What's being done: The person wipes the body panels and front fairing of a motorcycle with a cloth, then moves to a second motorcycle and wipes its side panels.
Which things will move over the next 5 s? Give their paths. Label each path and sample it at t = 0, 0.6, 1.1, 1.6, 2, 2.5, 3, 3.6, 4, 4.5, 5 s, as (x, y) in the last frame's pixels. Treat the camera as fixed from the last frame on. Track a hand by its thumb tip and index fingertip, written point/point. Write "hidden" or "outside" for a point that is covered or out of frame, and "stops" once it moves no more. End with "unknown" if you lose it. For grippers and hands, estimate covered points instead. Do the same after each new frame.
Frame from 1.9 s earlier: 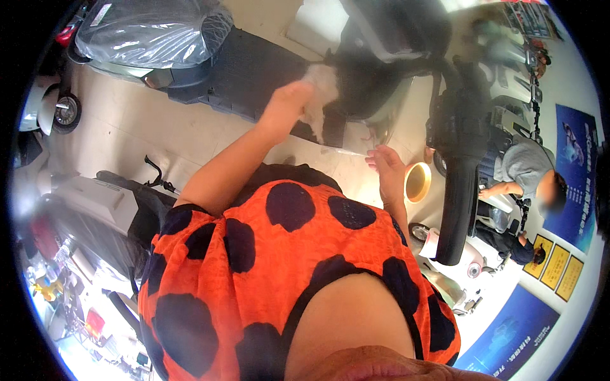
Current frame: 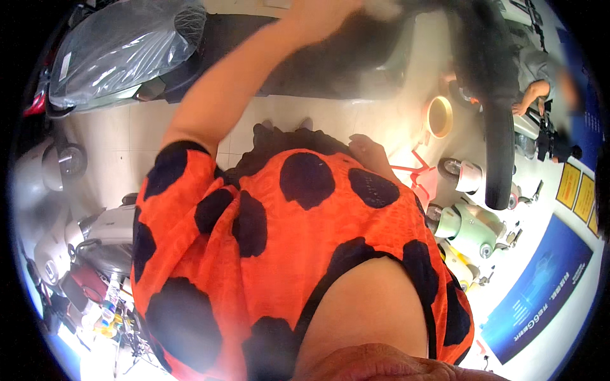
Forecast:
white cleaning cloth: (381, 9) (358, 28) (351, 49) (308, 100) (412, 102) (378, 86) (324, 24) (321, 40) (320, 43) (316, 32) hidden
left hand: (341, 9)/outside (375, 71)/(382, 46) (355, 62)/(360, 46) (300, 99)/(303, 96) (399, 93)/(405, 86) (375, 79)/(374, 64) (328, 13)/(321, 6) (320, 37)/(318, 25) (320, 37)/(316, 26) (319, 28)/(314, 14) (321, 7)/(319, 12)
right hand: (353, 146)/(352, 137) (359, 135)/(357, 127) (368, 134)/(364, 126) (383, 128)/(380, 118) (416, 124)/(421, 93) (395, 106)/(390, 87) (392, 105)/(385, 95) (396, 112)/(392, 104) (401, 112)/(395, 104) stops

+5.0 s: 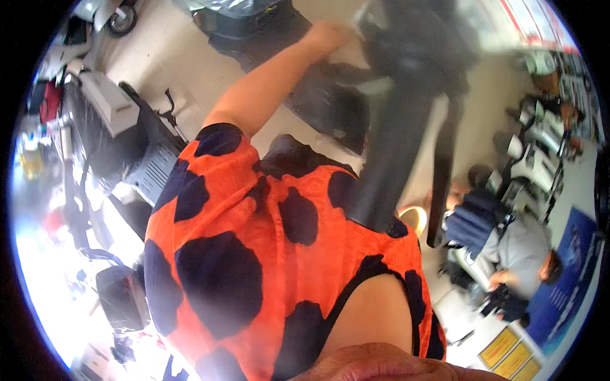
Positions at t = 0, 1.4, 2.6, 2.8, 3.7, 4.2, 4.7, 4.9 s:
white cleaning cloth: hidden (363, 136) (427, 147) (425, 152) (449, 150) (443, 154) (441, 149) (436, 151)
left hand: (349, 35)/(348, 41) (356, 147)/(362, 133) (412, 147)/(412, 142) (422, 150)/(419, 144) (445, 169)/(442, 161) (446, 152)/(439, 148) (435, 153)/(437, 133) (423, 151)/(427, 142)
right hand: (362, 174)/(364, 166) (368, 171)/(386, 140) (446, 162)/(442, 143) (442, 165)/(437, 150) (442, 164)/(432, 163) (445, 165)/(441, 149) (449, 164)/(454, 148) (443, 159)/(448, 149)

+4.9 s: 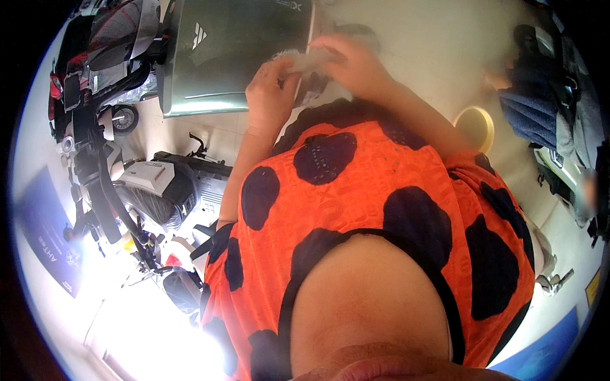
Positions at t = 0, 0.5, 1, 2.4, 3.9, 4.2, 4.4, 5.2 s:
white cleaning cloth: (305, 61) (289, 65) (292, 56) (250, 24) hidden hidden (311, 21) (320, 23)
left hand: (292, 75)/(286, 63) (245, 51)/(267, 40) (287, 81)/(280, 66) (163, 88)/(163, 86) (165, 86)/(165, 83) (163, 89)/(164, 84) (165, 86)/(166, 81) (166, 80)/(155, 77)
right hand: (326, 61)/(313, 46) (309, 66)/(301, 56) (304, 67)/(309, 45) (253, 44)/(243, 38) outside outside (306, 45)/(300, 30) (304, 46)/(303, 35)

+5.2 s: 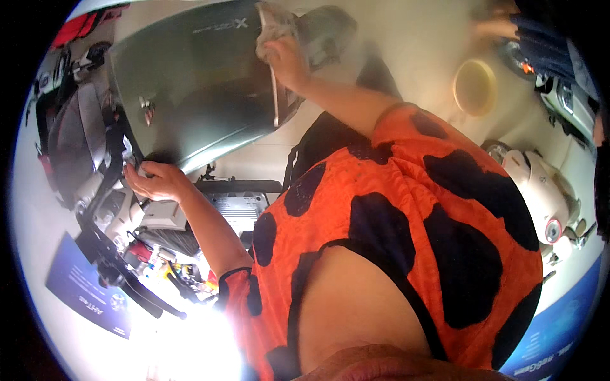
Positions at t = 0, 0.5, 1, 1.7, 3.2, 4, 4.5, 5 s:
white cleaning cloth: (274, 29) (284, 38) (300, 67) (243, 18) (232, 11) (311, 80) (303, 79) (336, 101)
left hand: (139, 162)/(129, 161) (138, 55)/(111, 57) (138, 60)/(112, 61) (142, 58)/(114, 63) (143, 54)/(116, 60) (143, 60)/(117, 57) unknown
right hand: (267, 61)/(261, 50) (293, 58)/(294, 49) (300, 65)/(300, 57) (253, 15)/(249, 18) (240, 13)/(236, 17) (304, 71)/(304, 77) (299, 72)/(298, 68) (336, 90)/(325, 90)

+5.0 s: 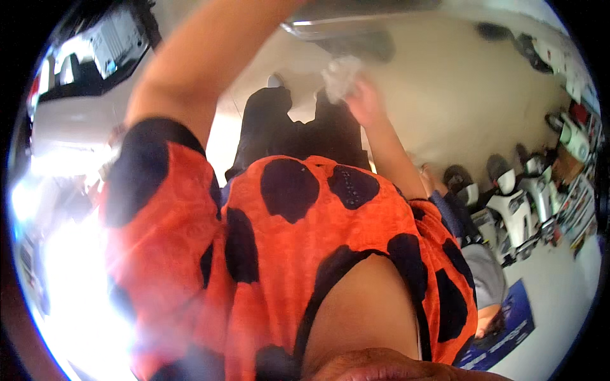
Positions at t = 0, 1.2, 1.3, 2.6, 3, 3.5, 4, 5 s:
white cleaning cloth: (341, 78) (315, 55) (313, 52) outside outside outside outside hidden
right hand: (355, 76)/(349, 65) (321, 38)/(304, 39) (320, 35)/(303, 35) outside outside outside outside unknown

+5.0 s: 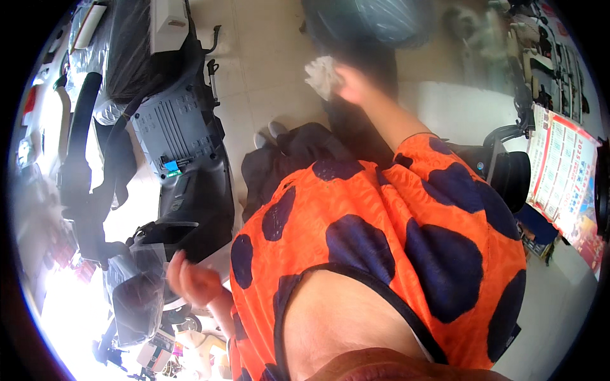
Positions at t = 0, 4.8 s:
white cleaning cloth: (323, 77) (342, 26)
left hand: (187, 263)/(183, 258) (347, 23)/(346, 27)

